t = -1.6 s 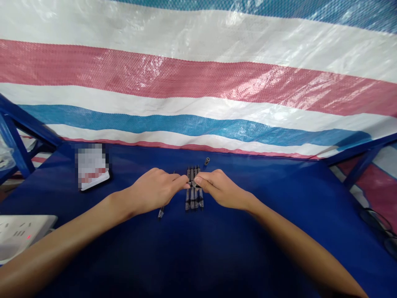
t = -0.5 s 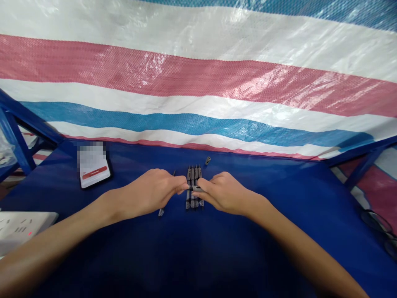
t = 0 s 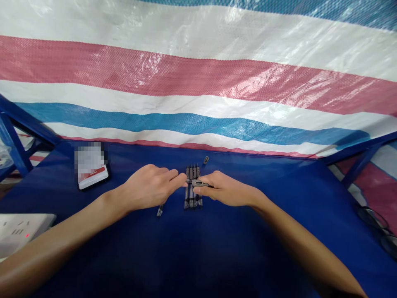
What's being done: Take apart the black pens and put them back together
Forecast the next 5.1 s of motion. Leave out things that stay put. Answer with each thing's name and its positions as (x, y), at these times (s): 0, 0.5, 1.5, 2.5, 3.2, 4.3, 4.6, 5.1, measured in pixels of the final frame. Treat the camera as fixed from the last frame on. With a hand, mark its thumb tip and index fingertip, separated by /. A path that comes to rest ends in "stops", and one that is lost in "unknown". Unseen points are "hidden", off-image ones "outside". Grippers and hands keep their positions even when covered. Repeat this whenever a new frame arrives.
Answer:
black pen: (187, 182) (187, 185) (187, 179) (180, 181) (173, 200) stops
gray pen cap with clip: (200, 184) (192, 187) (200, 180) (206, 165) (199, 158) stops
left hand: (180, 181)/(175, 184) (181, 187)/(175, 191) (184, 179)/(172, 186) (178, 183)/(168, 190) (180, 180)/(170, 189) stops
right hand: (191, 189)/(206, 195) (188, 194)/(195, 195) (196, 186)/(207, 191) (203, 167)/(200, 169) (199, 160)/(199, 160) (208, 155)/(202, 151) (206, 159)/(207, 156) (208, 162)/(208, 158)

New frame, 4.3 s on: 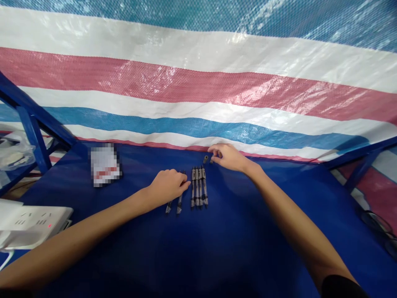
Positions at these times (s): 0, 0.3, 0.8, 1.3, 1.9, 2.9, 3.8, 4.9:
black pen: (205, 186) (205, 186) (205, 186) (205, 186) (205, 186) (205, 186) (205, 186) (212, 195)
left hand: (190, 181)/(179, 189) (189, 181)/(179, 190) (189, 179)/(179, 187) (191, 177)/(183, 184) (191, 180)/(187, 183) (192, 181)/(187, 185) (187, 174)/(177, 184) (191, 183)/(184, 185)
right hand: (213, 157)/(208, 153) (211, 161)/(212, 158) (213, 163)/(213, 160) (215, 163)/(212, 161) (214, 161)/(212, 157) (212, 160)/(210, 159) (196, 174)/(195, 164) (198, 175)/(195, 168)

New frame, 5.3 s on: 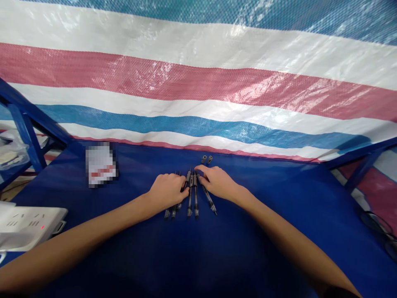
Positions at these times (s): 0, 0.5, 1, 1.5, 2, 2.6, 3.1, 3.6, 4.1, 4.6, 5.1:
black pen: (184, 190) (192, 175) (193, 172) (191, 170) (190, 174) (189, 172) (189, 178) (190, 179) stops
gray pen cap with clip: hidden (205, 171) (204, 173) (201, 171) (203, 173) (199, 172) (195, 178) (198, 180) (197, 178) (200, 182) (202, 180)
left hand: (187, 186)/(179, 189) (189, 176)/(184, 176) (188, 173)/(188, 169) (187, 173)/(188, 169) (188, 179)/(189, 173) (188, 176)/(187, 172) (187, 180)/(188, 176) (187, 183)/(188, 179) (192, 177)/(184, 190) (191, 183)/(176, 193) (188, 183)/(188, 178)
right hand: (202, 175)/(195, 171) (200, 169)/(201, 173) (200, 171)/(201, 175) (197, 173)/(198, 172) (199, 176)/(198, 174) (198, 174)/(197, 176) (197, 172)/(209, 184) (196, 171)/(209, 186) (197, 185)/(196, 182) (199, 189)/(205, 187) (201, 184)/(206, 189)

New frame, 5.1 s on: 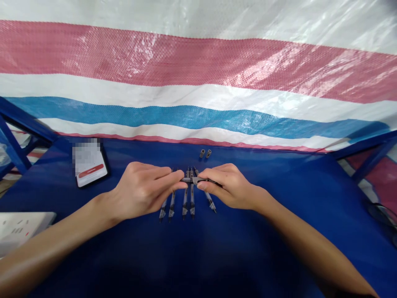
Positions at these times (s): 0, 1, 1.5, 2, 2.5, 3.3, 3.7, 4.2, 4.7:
gray pen cap with clip: (199, 180) (197, 177) (190, 185) (191, 180) (194, 177) (195, 179) (198, 179) (198, 176) (194, 182)
left hand: (182, 184)/(182, 178) (187, 180)/(179, 188) (189, 191)/(173, 202) (185, 184)/(167, 193) (184, 180)/(173, 182) (188, 180)/(172, 195) (185, 182)/(173, 190) (185, 181)/(173, 179) (187, 182)/(176, 191)
right hand: (198, 186)/(204, 190) (191, 178)/(193, 178) (189, 194)/(193, 184) (188, 189)/(196, 186) (191, 176)/(203, 189) (199, 179)/(199, 176) (204, 179)/(201, 178) (200, 170)/(208, 184) (195, 187)/(192, 182)

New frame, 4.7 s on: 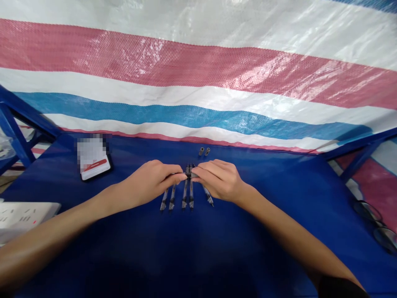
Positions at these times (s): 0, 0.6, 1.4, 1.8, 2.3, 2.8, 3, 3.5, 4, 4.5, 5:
black pen: (187, 174) (187, 173) (186, 174) (186, 175) (184, 163) (167, 164) (160, 169) (154, 190) (161, 193) (162, 201) (162, 201)
gray pen cap with clip: (194, 175) (196, 173) (193, 175) (196, 171) (205, 165) (205, 161) (206, 159) (193, 150) (192, 151) (195, 152) (195, 152)
left hand: (187, 175)/(177, 184) (187, 178)/(177, 176) (185, 175)/(171, 181) (184, 176)/(174, 172) (178, 166)/(170, 164) (167, 166)/(160, 169) (163, 168)/(153, 174) (165, 181)/(153, 187) (171, 180)/(156, 191) (178, 178)/(163, 185) (182, 168)/(170, 183)
right hand: (195, 179)/(193, 175) (199, 171)/(197, 176) (192, 179)/(188, 173) (196, 172)/(195, 176) (201, 163)/(203, 174) (203, 164)/(199, 157) (205, 159)/(199, 156) (194, 149)/(189, 151) (197, 150)/(191, 150) (197, 162)/(195, 160) (185, 148)/(178, 148)

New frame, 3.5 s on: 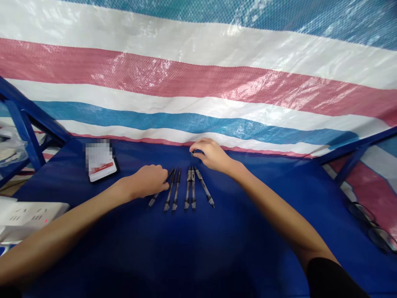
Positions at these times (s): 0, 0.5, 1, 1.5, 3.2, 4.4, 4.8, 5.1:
black pen: (161, 189) (168, 191) (171, 199) stops
black pen: (205, 187) (205, 187) (205, 187) (205, 187) (205, 192) (194, 175) (193, 167) (192, 169)
left hand: (168, 182)/(157, 188) (174, 181)/(161, 192) (181, 179)/(167, 187) (185, 170)/(173, 184) unknown
right hand: (196, 152)/(191, 154) (198, 153)/(192, 154) (198, 165)/(196, 163) (187, 152)/(181, 152) (197, 178)/(195, 168) (199, 165)/(196, 161) (196, 164)/(196, 164) (195, 168)/(196, 177)

